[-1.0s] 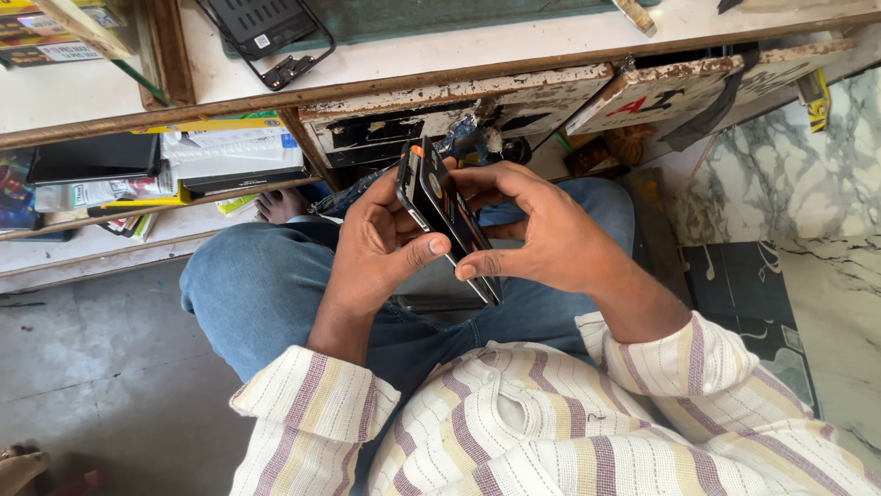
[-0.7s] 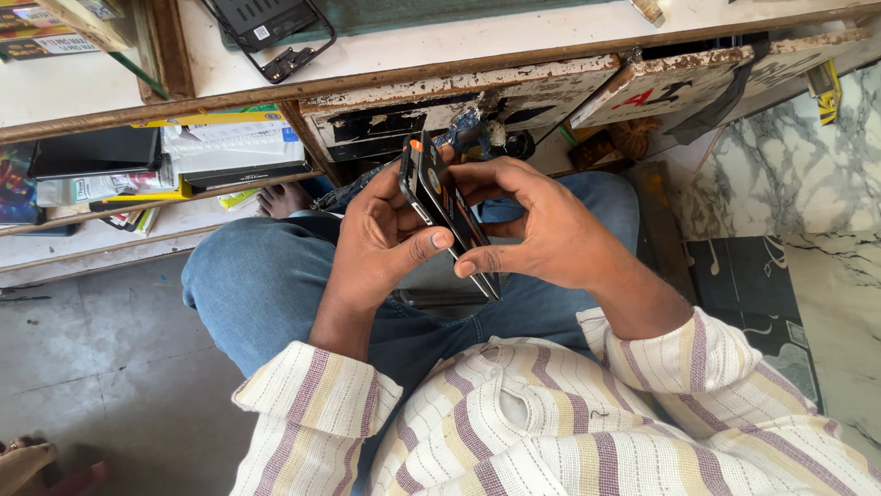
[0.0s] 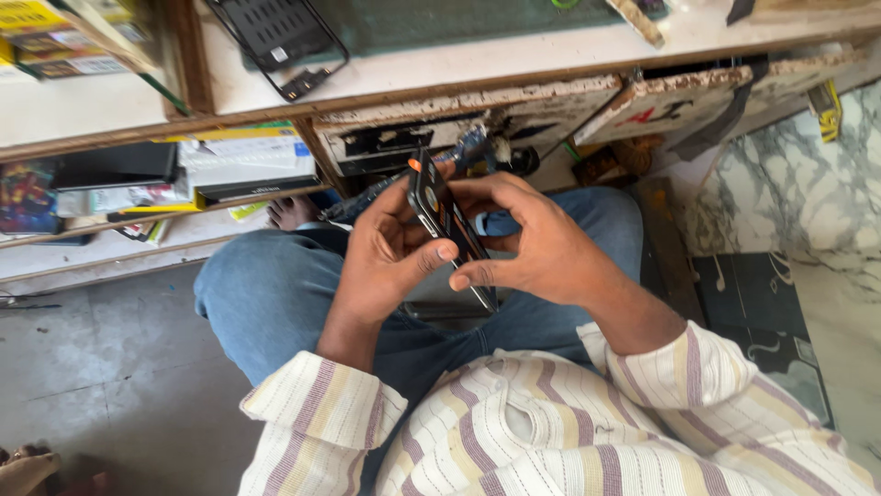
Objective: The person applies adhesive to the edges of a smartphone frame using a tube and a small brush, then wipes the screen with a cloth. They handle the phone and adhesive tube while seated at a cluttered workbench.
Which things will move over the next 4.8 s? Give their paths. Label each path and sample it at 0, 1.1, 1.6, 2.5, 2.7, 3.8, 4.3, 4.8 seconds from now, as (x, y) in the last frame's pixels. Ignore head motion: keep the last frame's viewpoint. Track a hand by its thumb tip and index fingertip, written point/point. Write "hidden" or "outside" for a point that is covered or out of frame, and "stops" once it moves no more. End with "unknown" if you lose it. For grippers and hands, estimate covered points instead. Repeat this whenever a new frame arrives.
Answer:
opened smartphone with black screen: (450, 229) (415, 212) (410, 207) (478, 178) (472, 186) (468, 204) (517, 222) (500, 247)
left hand: (455, 247)/(441, 167) (368, 195)/(398, 160) (360, 185)/(398, 166) (400, 165)/(416, 166) (397, 168)/(408, 178) (412, 181)/(428, 193) (449, 236)/(447, 202) (417, 209)/(408, 185)
right hand: (456, 282)/(447, 192) (471, 293)/(474, 196) (479, 245)/(459, 201) (551, 199)/(531, 195) (545, 208)/(523, 201) (533, 211)/(517, 171) (576, 227)/(569, 203) (560, 285)/(562, 250)

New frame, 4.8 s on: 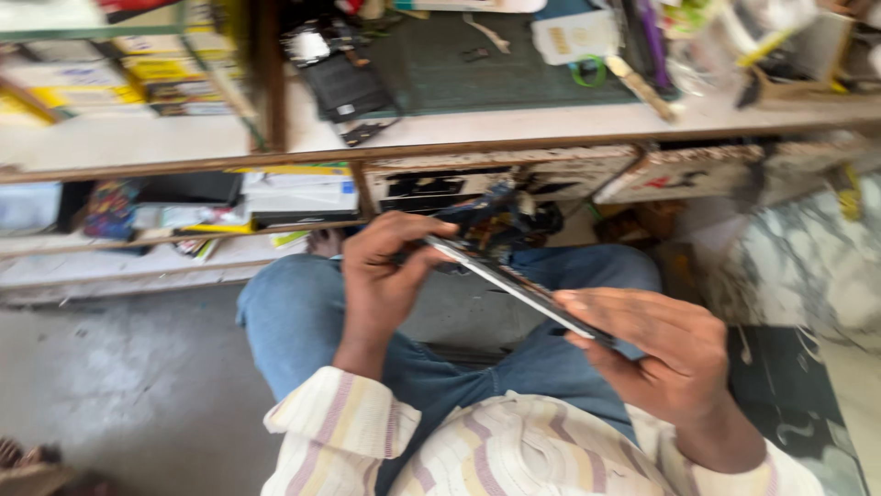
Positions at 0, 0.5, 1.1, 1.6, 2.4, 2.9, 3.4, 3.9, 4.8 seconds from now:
opened smartphone with black screen: (523, 292) (494, 265) (512, 232) (539, 231) (513, 206) (491, 221) (495, 222) (541, 216) (523, 251)
left hand: (449, 252)/(444, 230) (459, 211)/(466, 195) (483, 189)/(487, 178) (477, 203)/(474, 152) (438, 170)/(471, 178) (436, 164)/(459, 197) (442, 163)/(462, 196) (450, 179)/(452, 209) (496, 227)/(500, 222)
right hand: (578, 332)/(580, 299) (504, 318)/(527, 285) (531, 286)/(559, 265) (603, 249)/(605, 224) (563, 247)/(588, 225) (511, 271)/(538, 264) (513, 271)/(540, 268) (604, 243)/(613, 234) (529, 262)/(531, 232)

